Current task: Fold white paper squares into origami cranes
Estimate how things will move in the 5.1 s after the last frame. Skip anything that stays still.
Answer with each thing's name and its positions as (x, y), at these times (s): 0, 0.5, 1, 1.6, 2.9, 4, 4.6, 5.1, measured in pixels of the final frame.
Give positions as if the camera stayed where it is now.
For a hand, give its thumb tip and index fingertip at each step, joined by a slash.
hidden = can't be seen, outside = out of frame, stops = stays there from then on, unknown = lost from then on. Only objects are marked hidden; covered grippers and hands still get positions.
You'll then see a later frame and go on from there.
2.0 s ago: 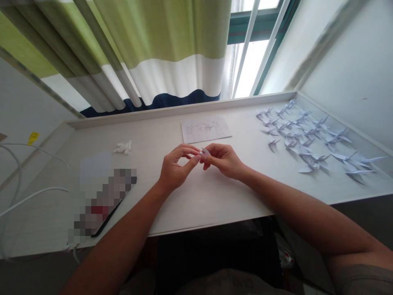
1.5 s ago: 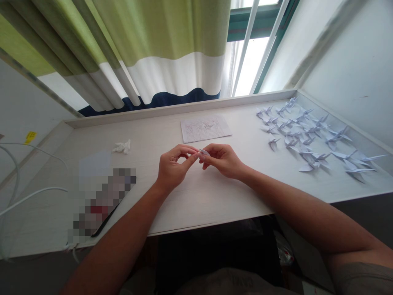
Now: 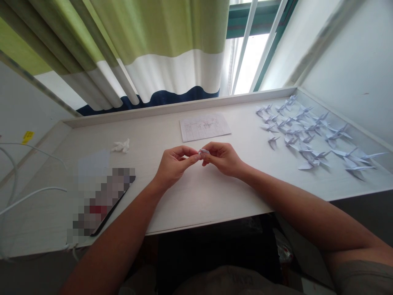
left hand: (203, 157)/(198, 155) (199, 154)/(197, 155) (193, 153)/(194, 154) (199, 154)/(196, 152) (200, 155)/(198, 158) (199, 155)/(196, 148) (199, 154)/(196, 154) (195, 152)/(194, 151)

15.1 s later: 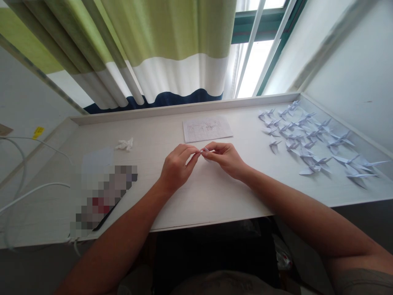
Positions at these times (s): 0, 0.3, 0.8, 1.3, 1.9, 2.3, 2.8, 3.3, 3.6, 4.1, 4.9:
partly folded white paper crane: (204, 151) (205, 151) (204, 151) (204, 151) (204, 151) (204, 151) (203, 151) (204, 152) (204, 153) (201, 154) (179, 189)
left hand: (199, 154)/(201, 155) (199, 155)/(201, 156) (199, 154)/(200, 155) (199, 155)/(201, 156) (201, 156)/(201, 159) (200, 154)/(199, 155) (199, 154)/(199, 156) (203, 156)/(201, 158) (203, 156)/(200, 159) (201, 155)/(198, 159) (179, 192)/(180, 181)
right hand: (202, 153)/(204, 155) (202, 153)/(204, 155) (201, 153)/(204, 156) (202, 153)/(204, 156) (201, 154)/(204, 158) (201, 155)/(203, 157) (202, 154)/(204, 155) (202, 155)/(203, 155) (201, 154)/(201, 156) (199, 156)/(202, 157) (163, 187)/(174, 183)

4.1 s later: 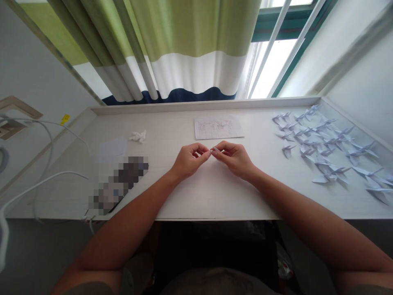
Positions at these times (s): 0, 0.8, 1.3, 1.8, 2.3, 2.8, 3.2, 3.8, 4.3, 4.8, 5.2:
partly folded white paper crane: (212, 151) (191, 182) (126, 207) (120, 212) (123, 200) (132, 191) (131, 191) (122, 202) (125, 199) (158, 178) (206, 150)
left hand: (212, 152)/(208, 155) (190, 185)/(191, 174) (127, 212)/(135, 213) (120, 215)/(126, 217) (122, 204)/(131, 207) (132, 195)/(137, 197) (130, 194)/(135, 197) (119, 207)/(128, 213) (124, 203)/(132, 210) (160, 183)/(165, 183) (203, 145)/(203, 145)
right hand: (211, 152)/(212, 154) (177, 178)/(187, 175) (126, 188)/(123, 180) (137, 190)/(116, 185) (140, 182)/(128, 173) (143, 178)/(135, 166) (142, 179)/(135, 169) (142, 187)/(124, 186) (142, 175)/(130, 173) (151, 183)/(155, 177) (200, 148)/(208, 153)

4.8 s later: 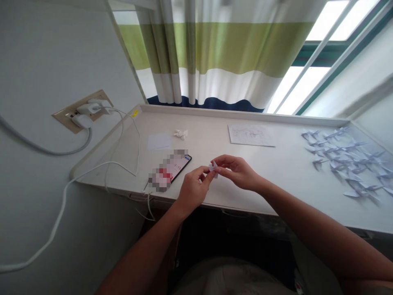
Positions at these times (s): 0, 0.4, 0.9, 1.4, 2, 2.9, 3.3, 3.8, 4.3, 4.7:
partly folded white paper crane: (214, 168) (255, 150) (261, 149) (258, 147) (259, 146) (262, 150) (262, 149) (261, 149) (259, 149) (254, 145)
left hand: (216, 171)/(215, 174) (254, 146)/(250, 147) (260, 145)/(256, 149) (260, 147)/(253, 148) (262, 148)/(253, 149) (265, 149)/(258, 151) (260, 145)/(256, 145) (260, 145)/(254, 146) (263, 146)/(254, 149) (251, 141)/(246, 143)
right hand: (214, 170)/(211, 167) (255, 148)/(254, 153) (263, 144)/(261, 152) (258, 146)/(258, 151) (259, 147)/(260, 151) (264, 143)/(261, 147) (264, 143)/(260, 148) (262, 145)/(259, 148) (259, 145)/(259, 148) (256, 143)/(256, 145)

